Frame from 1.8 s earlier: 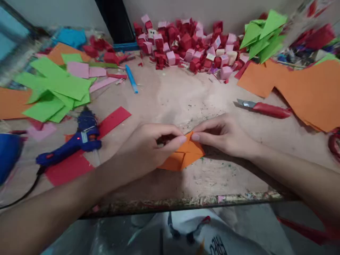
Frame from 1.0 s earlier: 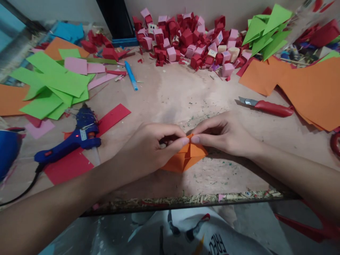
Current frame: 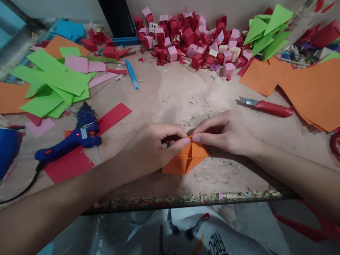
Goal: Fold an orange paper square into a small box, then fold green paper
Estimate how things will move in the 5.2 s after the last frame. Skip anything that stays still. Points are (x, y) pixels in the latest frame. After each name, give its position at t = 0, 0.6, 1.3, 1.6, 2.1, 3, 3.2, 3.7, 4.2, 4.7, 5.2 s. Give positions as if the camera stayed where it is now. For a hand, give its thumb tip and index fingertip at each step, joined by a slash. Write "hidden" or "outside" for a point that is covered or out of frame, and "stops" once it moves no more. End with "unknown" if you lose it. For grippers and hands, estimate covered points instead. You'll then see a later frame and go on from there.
folded orange paper: (188, 156) (187, 150) (185, 136) (185, 124) (186, 105) (186, 106) (186, 109) (184, 112) (185, 118) (189, 126) (188, 129)
left hand: (189, 140)/(189, 148) (190, 136)/(190, 143) (184, 126)/(182, 136) (186, 122)/(184, 120) (184, 121)/(182, 123) (180, 121)/(181, 116) (180, 121)/(178, 119) (189, 131)/(189, 124) (191, 132)/(191, 124) (190, 135)/(189, 121) (186, 125)/(189, 121)
right hand: (189, 139)/(192, 142) (190, 130)/(192, 136) (189, 130)/(197, 141) (195, 117)/(196, 130) (193, 127)/(195, 137) (213, 104)/(200, 118) (199, 118)/(198, 123) (194, 125)/(194, 131) (190, 132)/(195, 139) (190, 134)/(192, 137) (189, 135)/(191, 139)

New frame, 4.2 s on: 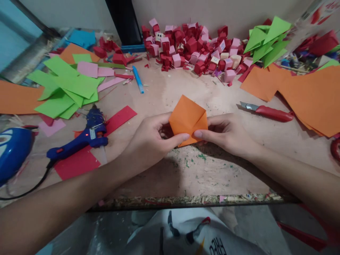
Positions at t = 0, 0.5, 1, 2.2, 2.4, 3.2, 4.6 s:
folded orange paper: (188, 121) (191, 129) (191, 132) (190, 143) (191, 140) (185, 126) (188, 125)
left hand: (193, 135)/(193, 127) (193, 137)/(192, 125) (189, 128)/(192, 124) (190, 133)/(190, 123) (195, 139)/(189, 110) (196, 138)/(189, 119) (189, 134)/(188, 132)
right hand: (193, 134)/(197, 141) (192, 136)/(194, 140) (192, 138)/(193, 141) (194, 131)/(189, 132) (191, 128)/(192, 134) (194, 130)/(193, 132) (195, 132)/(194, 133)

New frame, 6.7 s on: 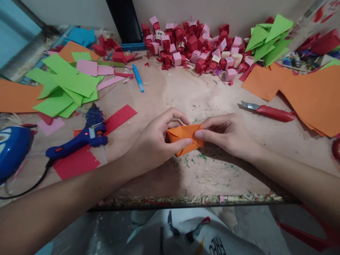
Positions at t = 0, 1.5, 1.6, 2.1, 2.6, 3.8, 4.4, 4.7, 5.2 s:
folded orange paper: (186, 139) (179, 127) (178, 125) (179, 126) (185, 133) (189, 143) (189, 145) (192, 145) (193, 148)
left hand: (193, 141)/(188, 126) (188, 125)/(184, 113) (188, 123)/(182, 112) (189, 125)/(186, 119) (195, 136)/(194, 131) (191, 133)/(194, 137) (190, 131)/(192, 138) (190, 132)/(194, 138) (192, 133)/(193, 142)

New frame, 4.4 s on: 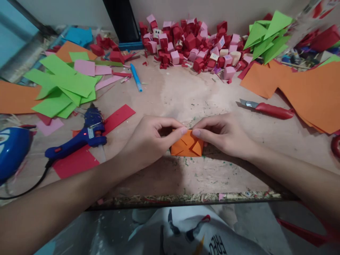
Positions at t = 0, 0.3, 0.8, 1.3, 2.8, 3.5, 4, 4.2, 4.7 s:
folded orange paper: (188, 143) (190, 144) (191, 146) (188, 138) (188, 132) (187, 134) (190, 132) (191, 130) (193, 125)
left hand: (188, 130)/(191, 136) (188, 131)/(192, 136) (190, 131)/(192, 140) (183, 121)/(182, 129) (187, 125)/(183, 125) (191, 133)/(193, 134) (192, 129)/(192, 137) (195, 137)/(196, 128) (196, 137)/(196, 129)
right hand: (191, 132)/(192, 141) (191, 133)/(192, 141) (190, 133)/(193, 141) (193, 125)/(198, 135) (195, 126)/(206, 141) (191, 137)/(199, 144) (192, 129)/(198, 139) (193, 126)/(197, 137) (194, 125)/(197, 133)

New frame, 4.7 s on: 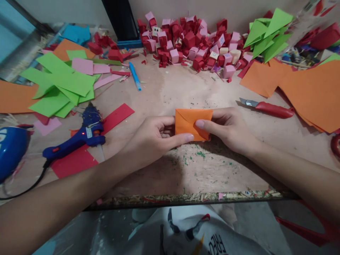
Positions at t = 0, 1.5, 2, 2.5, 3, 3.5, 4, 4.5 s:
folded orange paper: (193, 125) (197, 132) (199, 127) (194, 122) (190, 123) (191, 131) (191, 131) (187, 128)
left hand: (196, 137)/(195, 128) (188, 126)/(187, 136) (188, 127)/(187, 137) (195, 138)/(191, 119) (190, 131)/(189, 117) (189, 133)/(182, 126) (195, 139)/(186, 123) (189, 131)/(184, 117)
right hand: (193, 124)/(196, 133) (195, 126)/(195, 132) (195, 121)/(198, 130) (193, 128)/(192, 131) (195, 128)/(190, 130) (199, 129)/(187, 123) (198, 126)/(187, 124) (200, 122)/(187, 118)

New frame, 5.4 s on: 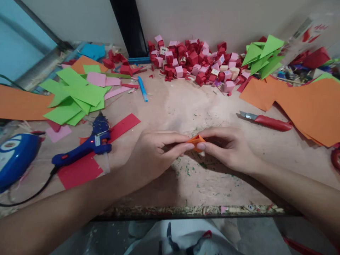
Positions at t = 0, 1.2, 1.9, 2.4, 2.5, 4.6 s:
folded orange paper: (195, 143) (197, 150) (195, 136) (193, 142) (192, 143) (193, 135)
left hand: (193, 144)/(197, 145) (192, 141)/(193, 146) (189, 137)/(190, 144) stops
right hand: (196, 146)/(192, 144) (194, 151)/(184, 127) (199, 138)/(196, 145) (196, 143)/(195, 152) (196, 144)/(195, 154) (199, 132)/(199, 143)

